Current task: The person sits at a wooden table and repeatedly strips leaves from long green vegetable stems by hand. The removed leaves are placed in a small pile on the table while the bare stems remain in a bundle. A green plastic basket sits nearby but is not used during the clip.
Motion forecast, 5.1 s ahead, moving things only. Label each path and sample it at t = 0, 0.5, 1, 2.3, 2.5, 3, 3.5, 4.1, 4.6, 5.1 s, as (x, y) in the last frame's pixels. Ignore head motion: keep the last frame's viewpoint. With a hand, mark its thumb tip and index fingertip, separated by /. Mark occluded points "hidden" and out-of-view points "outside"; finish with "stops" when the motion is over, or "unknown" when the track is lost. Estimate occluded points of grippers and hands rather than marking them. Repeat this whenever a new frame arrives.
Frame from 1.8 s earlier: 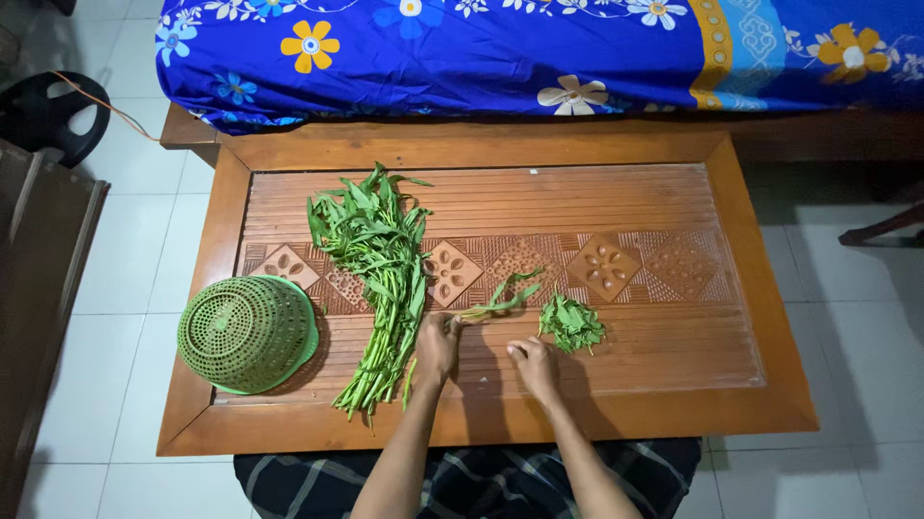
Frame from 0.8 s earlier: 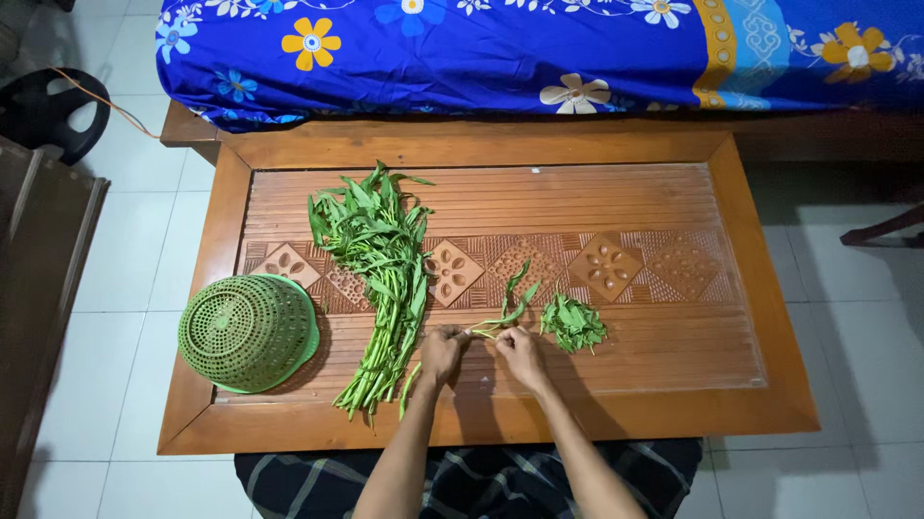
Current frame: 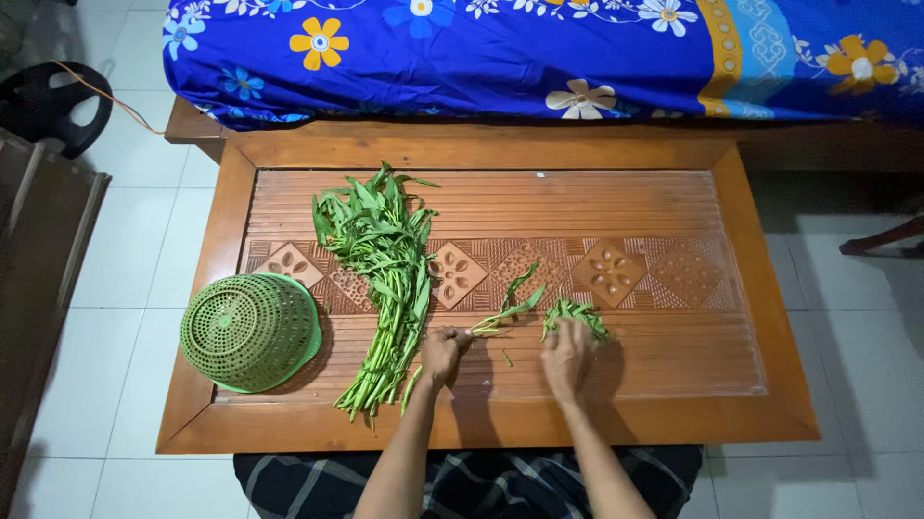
long green vegetable stem: (468, 332) (468, 333) (466, 333) (468, 335) (469, 335) (467, 337) (452, 342) (445, 345) stops
narrow green leaf: (534, 297) (536, 298) (535, 297) (536, 300) (538, 300) (537, 310) (523, 324) (501, 363) stops
left hand: (468, 330)/(469, 339) (470, 332)/(469, 344) (470, 330)/(469, 341) (472, 337)/(473, 335) (471, 338)/(472, 335) (471, 337)/(474, 338) (509, 334)/(507, 308) (500, 364)/(501, 367) (495, 364)/(493, 364) (495, 363)/(492, 362)
right hand: (552, 331)/(556, 321) (537, 338)/(533, 337) (486, 339)/(496, 327) (575, 333)/(583, 315) (530, 330)/(525, 339) (545, 308)/(544, 310) (519, 329)/(516, 324) (509, 363)/(505, 358) stops

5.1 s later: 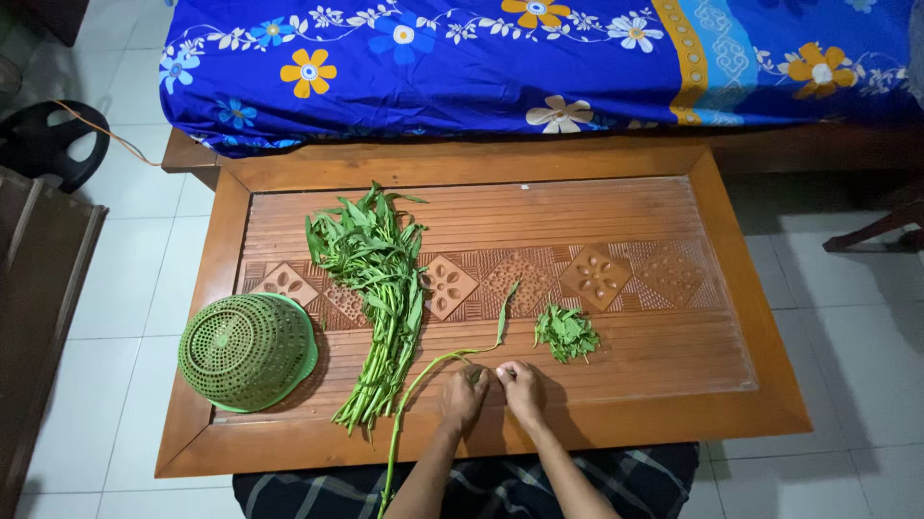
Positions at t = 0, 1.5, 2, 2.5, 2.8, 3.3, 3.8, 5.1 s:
right hand: (497, 372)/(501, 373) (490, 365)/(487, 368) (487, 369)/(483, 366) (498, 357)/(490, 361) (491, 362)/(484, 367) (507, 352)/(499, 358) (493, 367)/(493, 373) (558, 330)/(559, 321)

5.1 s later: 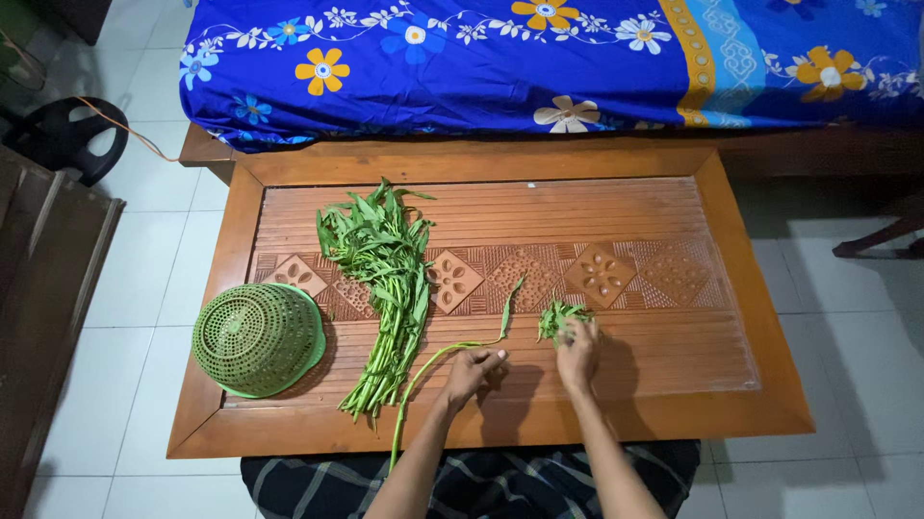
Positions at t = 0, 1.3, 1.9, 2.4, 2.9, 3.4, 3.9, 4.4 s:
left hand: (501, 356)/(505, 365) (500, 367)/(493, 376) (502, 379)/(497, 378) (499, 378)/(502, 368) (501, 366)/(499, 363) (496, 367)/(491, 367) (493, 365)/(489, 366) (490, 371)/(491, 373)
right hand: (564, 328)/(565, 319) (501, 362)/(506, 363) (556, 321)/(570, 322) (550, 335)/(551, 335) (504, 362)/(502, 361) (498, 365)/(504, 366) (554, 329)/(557, 327) (567, 323)/(567, 319)

